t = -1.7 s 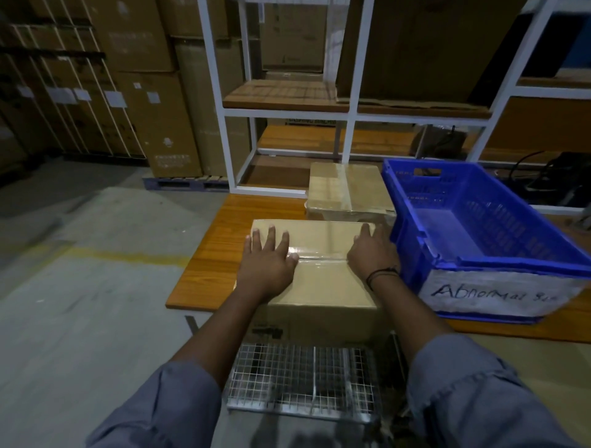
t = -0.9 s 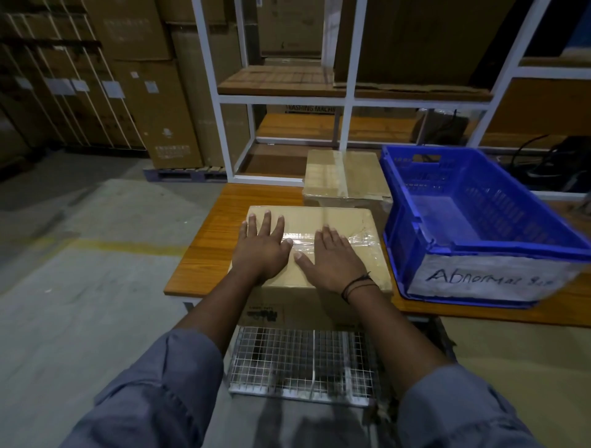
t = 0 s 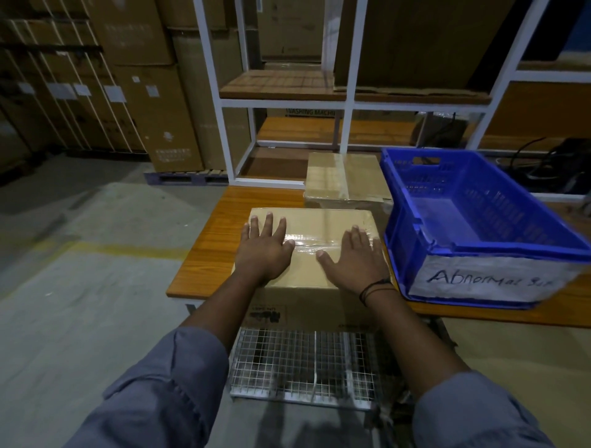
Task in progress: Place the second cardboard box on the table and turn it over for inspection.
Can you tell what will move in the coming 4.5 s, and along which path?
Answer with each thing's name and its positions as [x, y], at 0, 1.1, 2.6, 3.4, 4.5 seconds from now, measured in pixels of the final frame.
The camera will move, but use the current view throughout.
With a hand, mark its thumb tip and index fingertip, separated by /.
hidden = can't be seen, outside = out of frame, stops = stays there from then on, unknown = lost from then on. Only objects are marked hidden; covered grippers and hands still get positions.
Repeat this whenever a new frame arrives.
taped brown cardboard box: [312, 264] [322, 236] [319, 227] [317, 233] [324, 255]
left hand: [293, 238]/[282, 215] [273, 189]/[266, 172] [302, 202]/[285, 174] [260, 214]/[248, 219] [289, 243]/[282, 225]
right hand: [322, 249]/[348, 228] [370, 215]/[385, 191] [327, 224]/[348, 199] [374, 230]/[381, 231] [316, 249]/[325, 231]

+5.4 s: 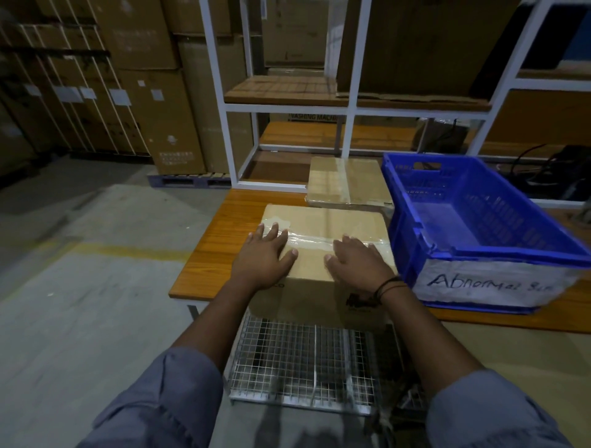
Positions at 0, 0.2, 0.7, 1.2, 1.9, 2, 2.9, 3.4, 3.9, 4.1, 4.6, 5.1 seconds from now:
taped brown cardboard box: [321, 261] [316, 274] [309, 267] [300, 231] [296, 252] [298, 257] [295, 267] [290, 270] [295, 266] [301, 268] [307, 273] [309, 283]
left hand: [294, 250]/[286, 229] [281, 248]/[283, 235] [380, 327]/[325, 267] [254, 182]/[206, 163] [284, 247]/[243, 211] [282, 247]/[243, 214] [261, 266]/[248, 254] [263, 247]/[245, 231] [271, 246]/[249, 224] [275, 244]/[251, 227] [256, 241]/[244, 227] [253, 256]/[253, 235]
right hand: [329, 255]/[335, 243] [350, 237]/[360, 221] [369, 240]/[376, 230] [345, 205]/[360, 167] [302, 243]/[344, 178] [305, 240]/[339, 189] [286, 274]/[320, 246] [289, 308]/[295, 264] [314, 285]/[314, 270] [244, 293]/[283, 262] [242, 314]/[290, 263] [272, 335]/[297, 278]

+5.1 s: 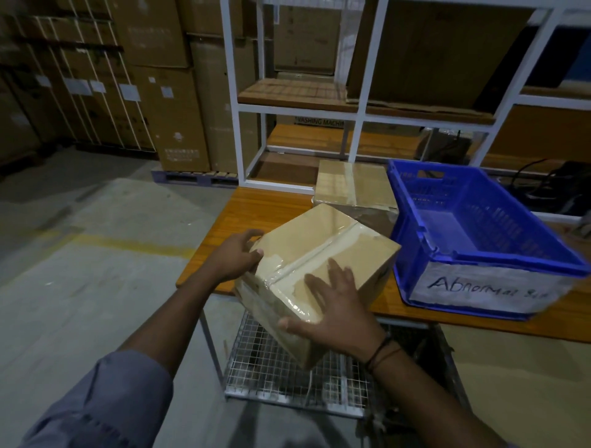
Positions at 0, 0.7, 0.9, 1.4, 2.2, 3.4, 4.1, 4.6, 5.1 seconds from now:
taped brown cardboard box: [316, 277] [326, 240] [328, 242] [321, 266] [275, 260] [270, 243] [271, 221] [275, 206] [282, 192]
left hand: [262, 250]/[263, 230] [302, 224]/[274, 178] [316, 238]/[274, 178] [299, 249]/[271, 212] [272, 299]/[242, 245] [272, 280]/[266, 227] [260, 254]/[268, 210] [266, 235]/[273, 196] [271, 211]/[279, 182]
right hand: [282, 323]/[306, 272] [367, 209]/[380, 188] [342, 229]/[374, 185] [336, 252]/[358, 215] [292, 295]/[297, 246] [272, 280]/[283, 229] [266, 254]/[284, 213] [277, 234]/[287, 198] [289, 220]/[293, 183]

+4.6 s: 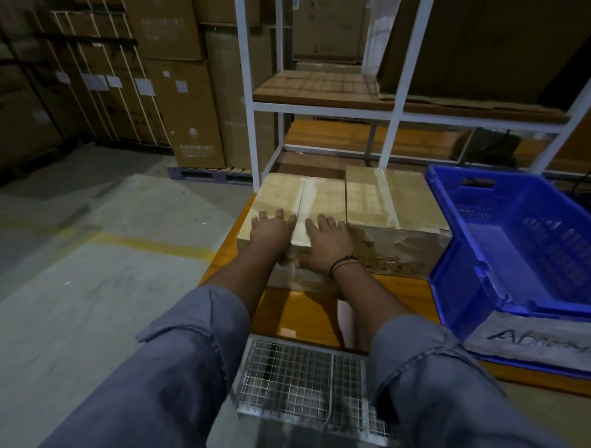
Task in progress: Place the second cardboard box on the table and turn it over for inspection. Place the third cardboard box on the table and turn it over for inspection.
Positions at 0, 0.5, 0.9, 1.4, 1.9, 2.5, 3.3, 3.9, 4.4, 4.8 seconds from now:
taped brown cardboard box: [295, 226] [303, 203] [304, 200] [304, 195] [300, 210] stops
left hand: [284, 259]/[293, 212] [290, 228]/[300, 194] [293, 227]/[303, 192] [298, 248]/[296, 209] [261, 303]/[252, 269] [133, 429]/[95, 396] outside outside outside [39, 435]/outside
right hand: [297, 260]/[309, 215] [311, 240]/[315, 196] [314, 235]/[316, 194] [324, 245]/[328, 209] [293, 295]/[301, 260] [165, 400]/[163, 352] outside outside outside [49, 412]/[107, 334]

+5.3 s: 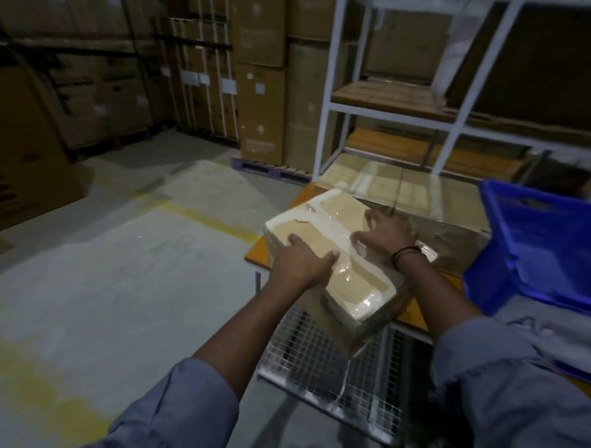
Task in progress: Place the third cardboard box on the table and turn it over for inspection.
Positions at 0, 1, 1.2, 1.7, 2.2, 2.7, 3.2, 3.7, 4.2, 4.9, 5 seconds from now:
taped cardboard box with a hole: [340, 263] [401, 269] [405, 270] [415, 248] [416, 248] [414, 269] [415, 260] [422, 270] [408, 250] [438, 248] [439, 249]
left hand: [334, 250]/[286, 229] [363, 261]/[356, 243] [360, 257]/[351, 240] [376, 238]/[364, 199] [381, 265]/[358, 207] [371, 250]/[366, 203] [375, 302]/[361, 235] [386, 233]/[375, 201] [349, 210]/[346, 185] [392, 211]/[389, 206] [390, 205]/[390, 206]
right hand: [352, 238]/[363, 219] [408, 297]/[435, 272] [423, 298]/[457, 283] [464, 261]/[486, 242] [430, 280]/[483, 239] [456, 276]/[485, 249] [407, 327]/[463, 269] [494, 256]/[514, 249] [512, 262]/[508, 266] [514, 251]/[542, 232] [524, 256]/[534, 243]

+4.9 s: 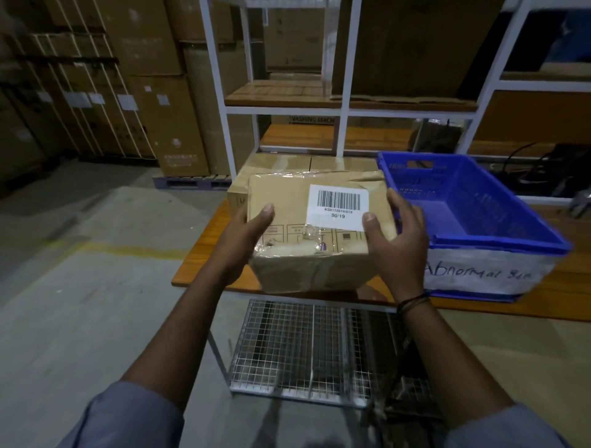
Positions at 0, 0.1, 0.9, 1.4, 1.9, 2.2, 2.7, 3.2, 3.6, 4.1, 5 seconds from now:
taped cardboard box with a hole: [319, 229] [320, 229] [305, 224] [312, 236] [294, 219] [305, 242] [313, 243] [308, 229] [311, 257] [312, 243] [313, 246]
left hand: [270, 207]/[272, 201] [267, 201]/[273, 201] [254, 192]/[261, 187] [239, 222]/[235, 205] [242, 205]/[244, 198] [265, 203]/[259, 187] [269, 198]/[267, 190] [248, 229]/[241, 251] [263, 250]/[239, 249] [290, 235]/[282, 217] [296, 233]/[290, 214]
right hand: [371, 215]/[389, 193] [379, 218]/[387, 204] [357, 233]/[378, 228] [370, 237]/[374, 223] [355, 230]/[363, 220] [340, 215]/[355, 196] [370, 276]/[351, 279] [360, 224]/[381, 200] [322, 249]/[330, 235] [322, 232]/[330, 240] [303, 236]/[314, 221]

